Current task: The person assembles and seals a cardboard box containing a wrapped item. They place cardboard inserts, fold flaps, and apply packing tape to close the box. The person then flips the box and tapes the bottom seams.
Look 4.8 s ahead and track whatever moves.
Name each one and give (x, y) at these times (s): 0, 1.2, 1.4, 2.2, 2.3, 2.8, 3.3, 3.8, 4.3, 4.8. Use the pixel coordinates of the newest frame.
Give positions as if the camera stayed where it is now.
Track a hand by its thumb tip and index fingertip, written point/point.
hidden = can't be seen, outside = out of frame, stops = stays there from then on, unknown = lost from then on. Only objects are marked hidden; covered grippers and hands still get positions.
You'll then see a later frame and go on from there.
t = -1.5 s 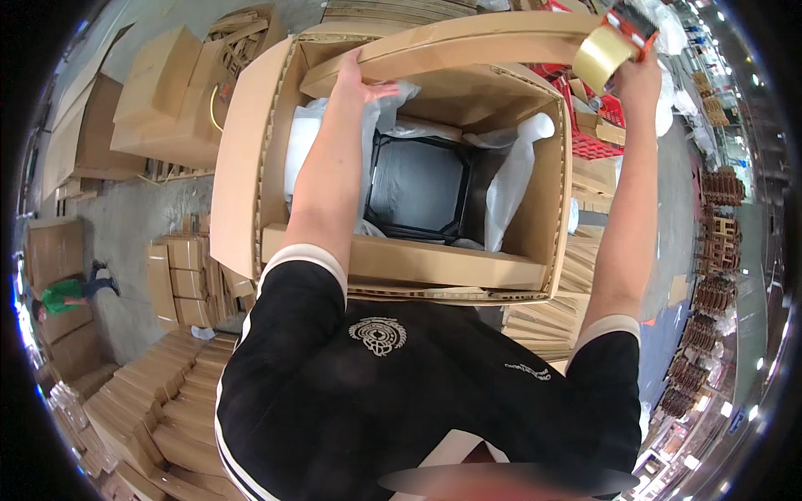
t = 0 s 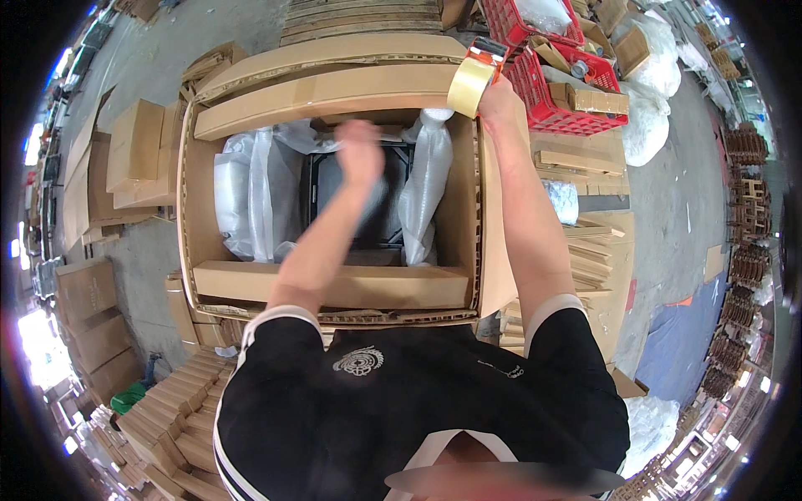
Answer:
orange tape dispenser with tape roll: (476, 78) (466, 90) (452, 98) (457, 108) (452, 104) (437, 100) (437, 100) (435, 97) (442, 93) (473, 151)
long cardboard edge protector: (328, 95) (328, 100) (326, 103) (288, 103) (289, 101) (280, 96) (281, 94) (311, 87) (312, 83) (322, 73)
left hand: (366, 125)/(368, 128) (448, 119)/(438, 102) (436, 129)/(429, 117) (452, 95)/(451, 104) (446, 86)/(440, 104) (454, 86)/(442, 99) (465, 79)/(441, 97) (450, 75)/(433, 82) (429, 91)/(421, 79) (442, 78)/(426, 70)
right hand: (466, 73)/(466, 68) (462, 91)/(473, 82) (449, 95)/(463, 83) (458, 102)/(465, 89) (451, 105)/(462, 92) (447, 105)/(458, 86) (446, 101)/(455, 90) (443, 95)/(453, 85) (446, 88)/(460, 70) (498, 139)/(481, 130)

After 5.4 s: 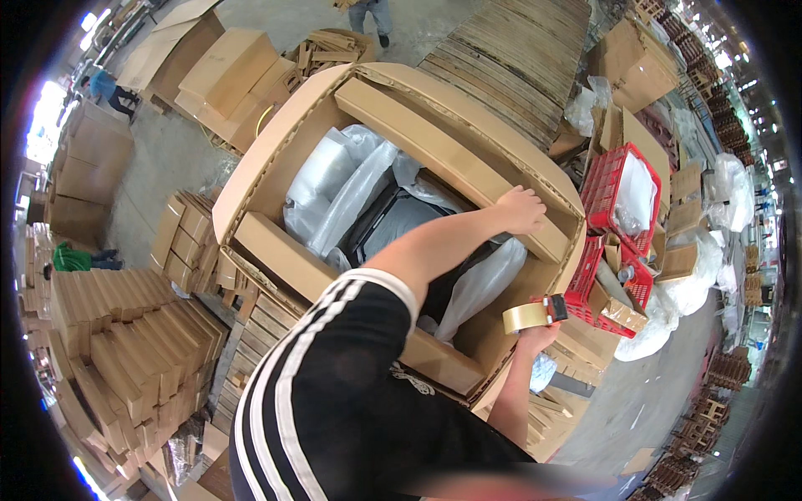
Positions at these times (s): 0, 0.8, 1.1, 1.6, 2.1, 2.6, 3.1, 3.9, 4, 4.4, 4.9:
orange tape dispenser with tape roll: (534, 314) (563, 300) (559, 296) (552, 289) (544, 281) (371, 216) (364, 224) (355, 248) (331, 263) (267, 286) (282, 269)
long cardboard edge protector: (454, 160) (455, 151) (446, 130) stops
left hand: (544, 222)/(531, 210) (462, 121)/(448, 118) (535, 164)/(521, 149) (578, 432)/(594, 402) (310, 320)/(319, 305) (192, 238)/(197, 235) (264, 221)/(274, 220) (330, 101)/(318, 112) (413, 83)/(400, 87) (398, 198)/(395, 202) (324, 305)/(332, 297)
right hand: (542, 304)/(550, 299) (572, 303)/(584, 298) (558, 279)/(575, 270) (550, 272)/(568, 259) (540, 287)/(563, 274) (367, 219)/(396, 216) (356, 226)/(387, 232) (347, 250)/(361, 273) (320, 265)/(332, 288) (259, 290)/(269, 300) (274, 271)/(284, 272)

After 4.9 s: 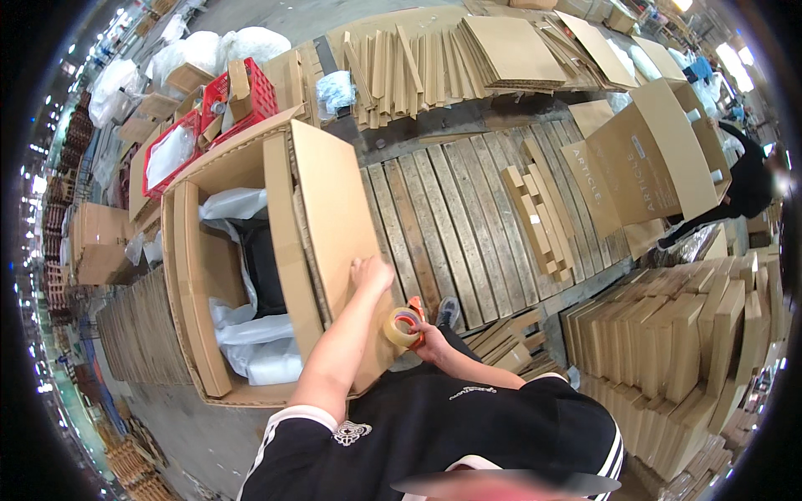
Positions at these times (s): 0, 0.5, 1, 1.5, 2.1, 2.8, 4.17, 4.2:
orange tape dispenser with tape roll: (405, 324) (535, 254) (485, 164) (425, 94) (446, 133) (433, 109) (360, 225) (355, 222)
pair of cardboard angle strips: hidden hidden hidden hidden (459, 76) (455, 46) (206, 226) (207, 224)
left hand: (385, 268)/(377, 269) (390, 296)/(386, 295) (433, 158)/(431, 162) (417, 87)/(421, 97) (446, 123)/(442, 142) (437, 99)/(430, 118) (370, 219)/(353, 233) (364, 220)/(348, 232)
right hand: (412, 329)/(408, 321) (533, 262)/(531, 254) (482, 160)/(475, 160) (449, 76)/(452, 85) (455, 89)/(461, 94) (466, 64)/(465, 66) (272, 186)/(262, 188) (273, 183)/(260, 186)

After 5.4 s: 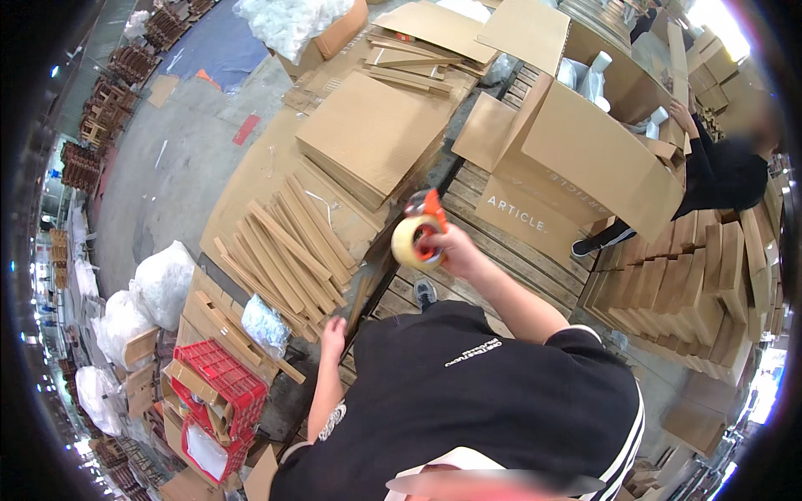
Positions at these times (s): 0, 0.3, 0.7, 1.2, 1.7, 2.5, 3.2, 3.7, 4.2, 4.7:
orange tape dispenser with tape roll: (420, 234) (514, 159) (543, 101) (531, 33) (534, 52) (538, 59) (538, 60) (538, 62) (525, 51) (525, 61)
short cardboard edge protector: hidden hidden hidden hidden hidden (409, 90) (406, 89) (406, 79) (375, 56) (315, 210)
short cardboard edge protector: hidden hidden hidden hidden hidden (408, 91) (405, 88) (405, 79) (376, 57) (316, 214)
left hand: (340, 319)/(337, 315) (357, 351)/(354, 361) (415, 131)/(405, 133) (505, 106)/(507, 110) (490, 106)/(494, 115) (434, 97)/(431, 103) (435, 92)/(433, 98) (432, 85)/(430, 90) (379, 56)/(375, 62) (349, 246)/(343, 257)
right hand: (423, 241)/(418, 230) (509, 167)/(512, 158) (539, 105)/(546, 95) (535, 33)/(535, 26) (535, 49)/(539, 49) (537, 56)/(546, 58) (536, 54)/(550, 59) (539, 59)/(546, 59) (533, 51)/(528, 47) (525, 58)/(522, 52)

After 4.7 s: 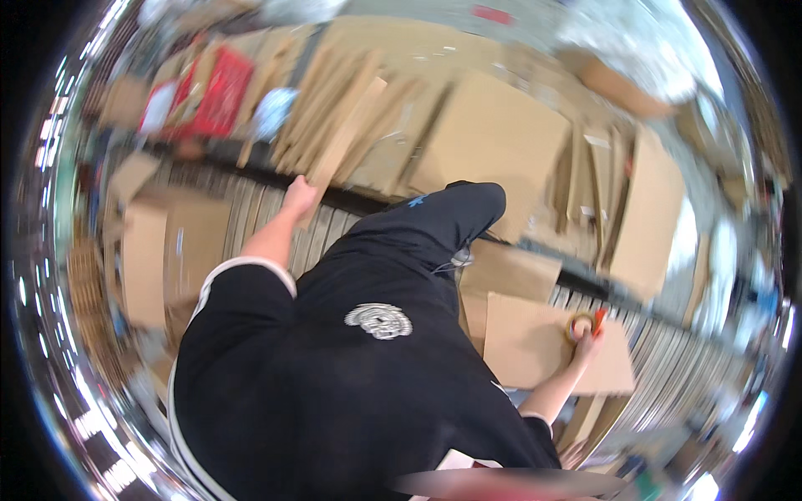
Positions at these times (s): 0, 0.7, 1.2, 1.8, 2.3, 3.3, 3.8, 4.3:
orange tape dispenser with tape roll: (584, 327) (417, 136) (180, 192) (113, 209) (121, 228) (128, 229) stops
short cardboard edge protector: (341, 140) (201, 236) (130, 242) (96, 275) (110, 266) (114, 285) stops
short cardboard edge protector: (343, 140) (212, 231) (140, 234) (103, 275) (118, 260) stops
left hand: (312, 187)/(305, 184) (220, 259)/(235, 270) (155, 259)/(162, 263) (114, 279)/(117, 292) (122, 270)/(120, 279) (125, 289)/(124, 293) (129, 289)/(122, 294) (122, 281)/(118, 289)
right hand: (587, 328)/(597, 323) (415, 137)/(420, 139) (179, 193)/(180, 192) (111, 211)/(112, 206) (120, 230)/(120, 223) (127, 230)/(127, 227) stops

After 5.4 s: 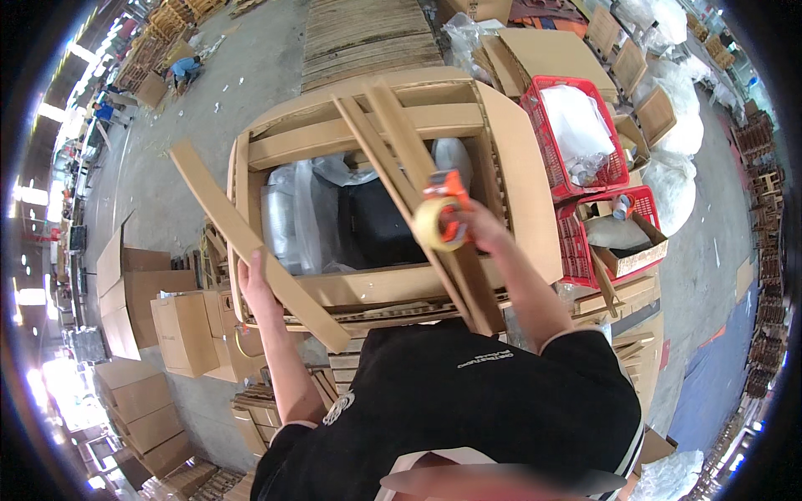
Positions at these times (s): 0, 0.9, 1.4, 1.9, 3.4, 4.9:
orange tape dispenser with tape roll: (442, 213) (615, 239) (538, 227) (457, 185) (415, 85) (421, 66)
pair of cardboard angle strips: (416, 207) (356, 216) stops
short cardboard edge protector: (251, 248) (465, 182) (470, 175) (481, 164) (473, 160) (473, 160)
left hand: (257, 250)/(257, 245) (475, 172)/(463, 180) (477, 165)/(463, 177) (455, 254)/(455, 231) (484, 203)/(481, 195) (402, 185)/(389, 173)
right hand: (443, 215)/(432, 197) (610, 244)/(610, 229) (538, 235)/(539, 206) (450, 195)/(450, 172) (428, 90)/(434, 64) (430, 67)/(432, 54)

